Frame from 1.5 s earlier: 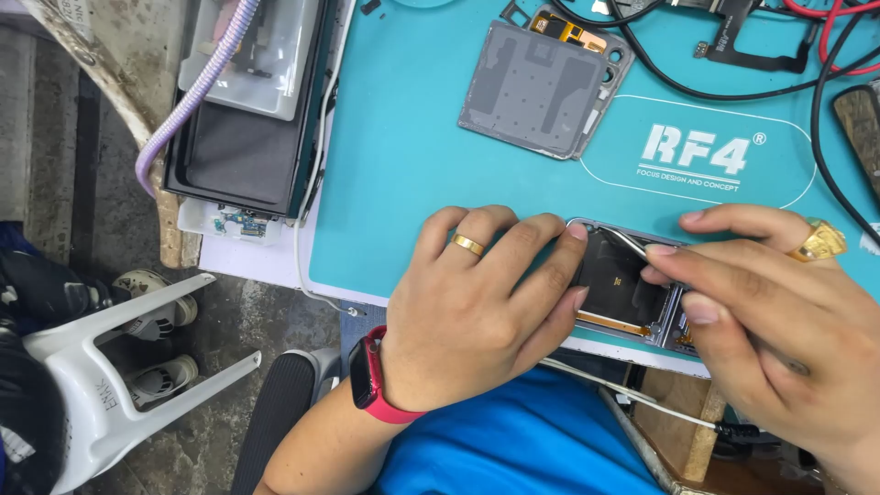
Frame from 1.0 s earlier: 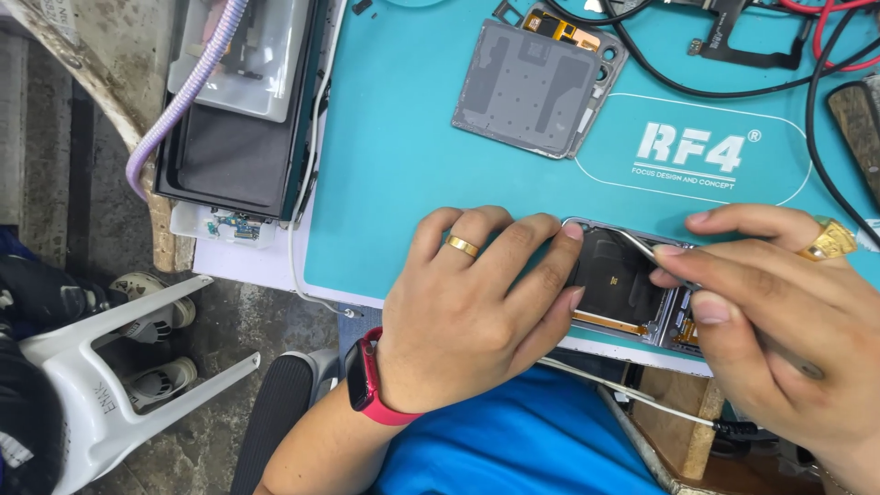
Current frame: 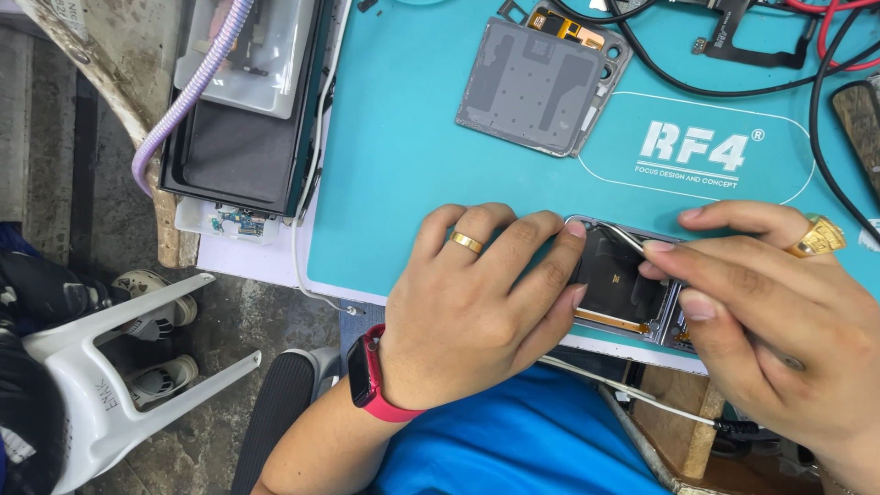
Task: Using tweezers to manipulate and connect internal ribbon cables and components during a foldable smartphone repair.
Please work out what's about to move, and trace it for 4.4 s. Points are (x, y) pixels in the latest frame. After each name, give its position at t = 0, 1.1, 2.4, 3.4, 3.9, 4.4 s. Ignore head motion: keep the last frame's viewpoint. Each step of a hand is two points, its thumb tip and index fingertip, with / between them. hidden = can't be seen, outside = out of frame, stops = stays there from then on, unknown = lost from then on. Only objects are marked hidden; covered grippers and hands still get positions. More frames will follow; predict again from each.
left hand: (582, 283)/(576, 231) (583, 282)/(577, 230) (580, 282)/(576, 232) (514, 257)/(529, 241) (520, 254)/(536, 236) (523, 256)/(536, 236)

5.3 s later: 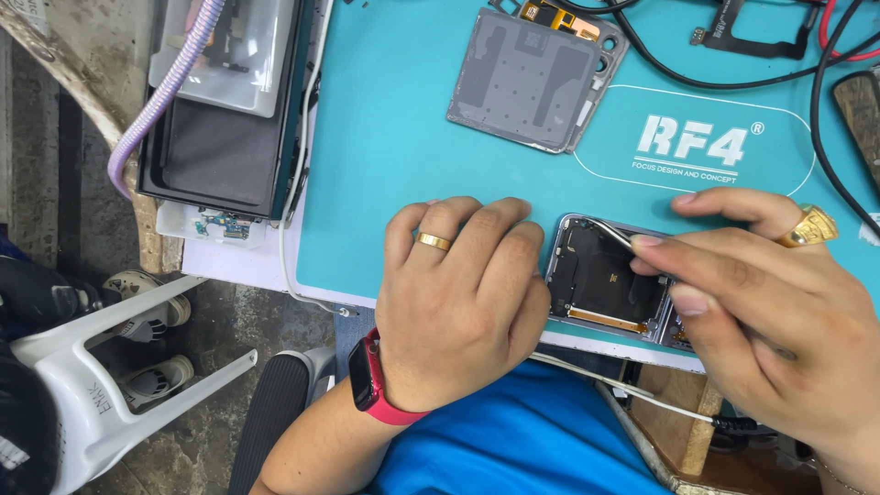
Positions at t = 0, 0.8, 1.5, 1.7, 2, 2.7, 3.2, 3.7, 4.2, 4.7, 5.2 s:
curved metal tweezers: (690, 279) (848, 216) (851, 227) (848, 227) (844, 227) (848, 232) (812, 223) (730, 248) (717, 251) (701, 250) (723, 249)
left hand: (516, 257)/(527, 238) (545, 205)/(568, 237) (577, 205)/(568, 220) (544, 193)/(557, 212) (562, 198)/(563, 236) (593, 222)/(573, 230) (536, 476)/(494, 468) (534, 292)/(546, 258) (565, 322)/(554, 251) stops
right hand: (681, 287)/(645, 244) (877, 230)/(829, 168) (850, 217)/(803, 161) (844, 217)/(802, 161) (840, 214)/(799, 161) (840, 220)/(802, 169) (829, 228)/(792, 180) (710, 236)/(665, 209) (699, 242)/(655, 220) (685, 242)/(638, 218) (697, 235)/(652, 214)

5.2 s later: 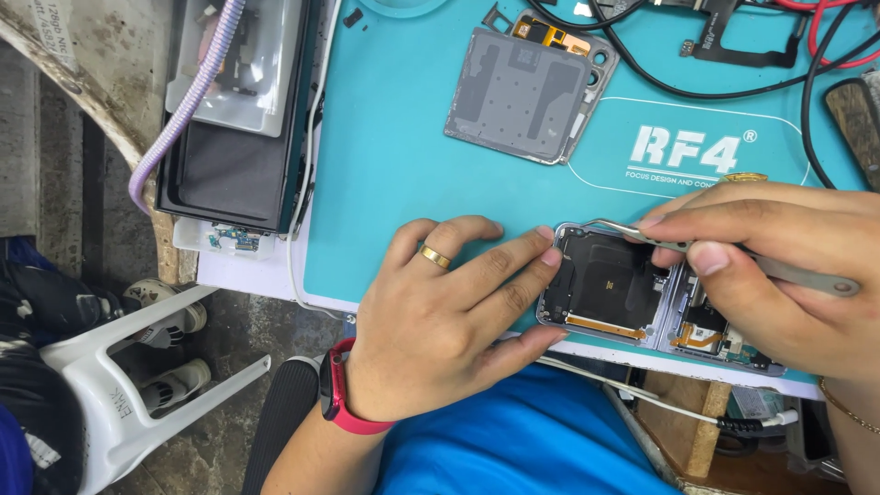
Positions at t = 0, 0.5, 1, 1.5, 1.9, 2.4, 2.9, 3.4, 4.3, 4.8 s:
curved metal tweezers: (722, 253) (716, 253) (713, 254) (713, 252) (705, 251) (696, 256) (685, 264) (692, 264) stops
left hand: (567, 325)/(554, 255) (568, 324)/(555, 254) (568, 326)/(556, 257) (569, 324)/(556, 254) (567, 325)/(555, 256) (569, 324)/(556, 255) (571, 325)/(558, 252) (568, 323)/(556, 254) (568, 327)/(545, 278) (569, 326)/(546, 277)
right hand: (696, 239)/(652, 219) (692, 236)/(650, 221) (691, 238)/(650, 222) (694, 235)/(655, 224) (687, 239)/(648, 223) (675, 246)/(634, 227) (667, 260)/(628, 238) (672, 258)/(633, 233) (668, 264)/(622, 247) (671, 255)/(630, 230)

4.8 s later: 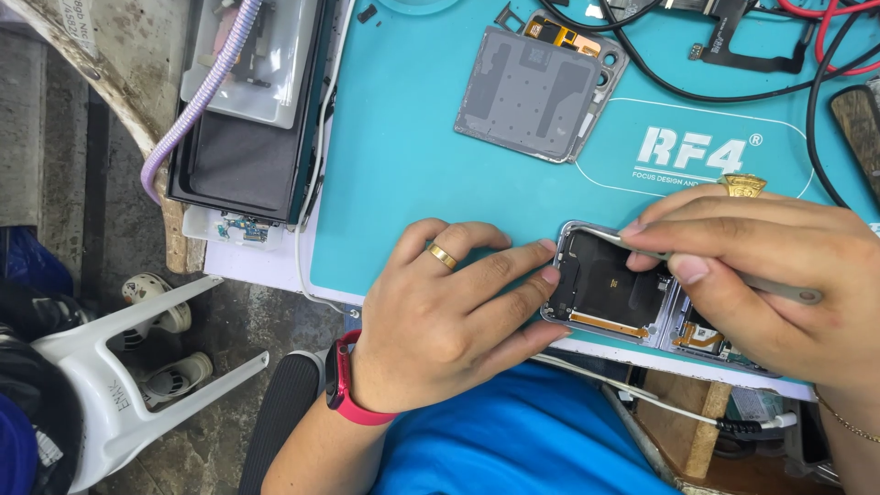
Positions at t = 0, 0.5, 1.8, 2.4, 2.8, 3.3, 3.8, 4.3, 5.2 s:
right hand: (674, 255)/(634, 230) (672, 261)/(629, 242) (680, 257)/(634, 240) (676, 253)/(639, 235) (678, 250)/(641, 240) (674, 263)/(628, 246) stops

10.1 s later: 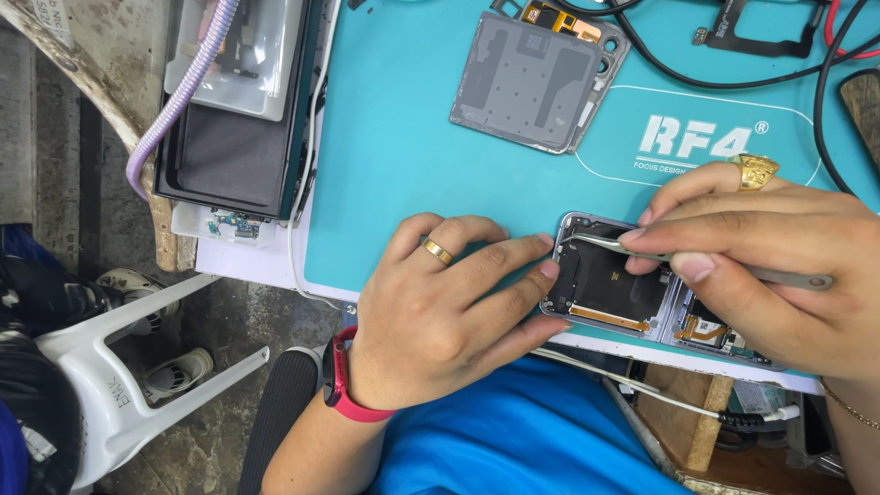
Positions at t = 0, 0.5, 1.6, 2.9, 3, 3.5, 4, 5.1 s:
curved metal tweezers: (697, 261) (694, 269) (693, 276) (772, 209) (773, 208) (702, 322) (686, 326) (684, 326)
left hand: (571, 317)/(550, 270) (571, 317)/(550, 270) (573, 318)/(522, 295) (456, 349)/(461, 381) (496, 447)/(491, 457) (530, 482)/(536, 468) (490, 288)/(527, 267) (492, 286)/(530, 272)
right hand: (678, 248)/(630, 239) (681, 257)/(623, 244) (678, 268)/(622, 256) (758, 193)/(708, 171) (739, 203)/(713, 177) (665, 308)/(616, 290) (644, 317)/(609, 305) (640, 312)/(606, 309)

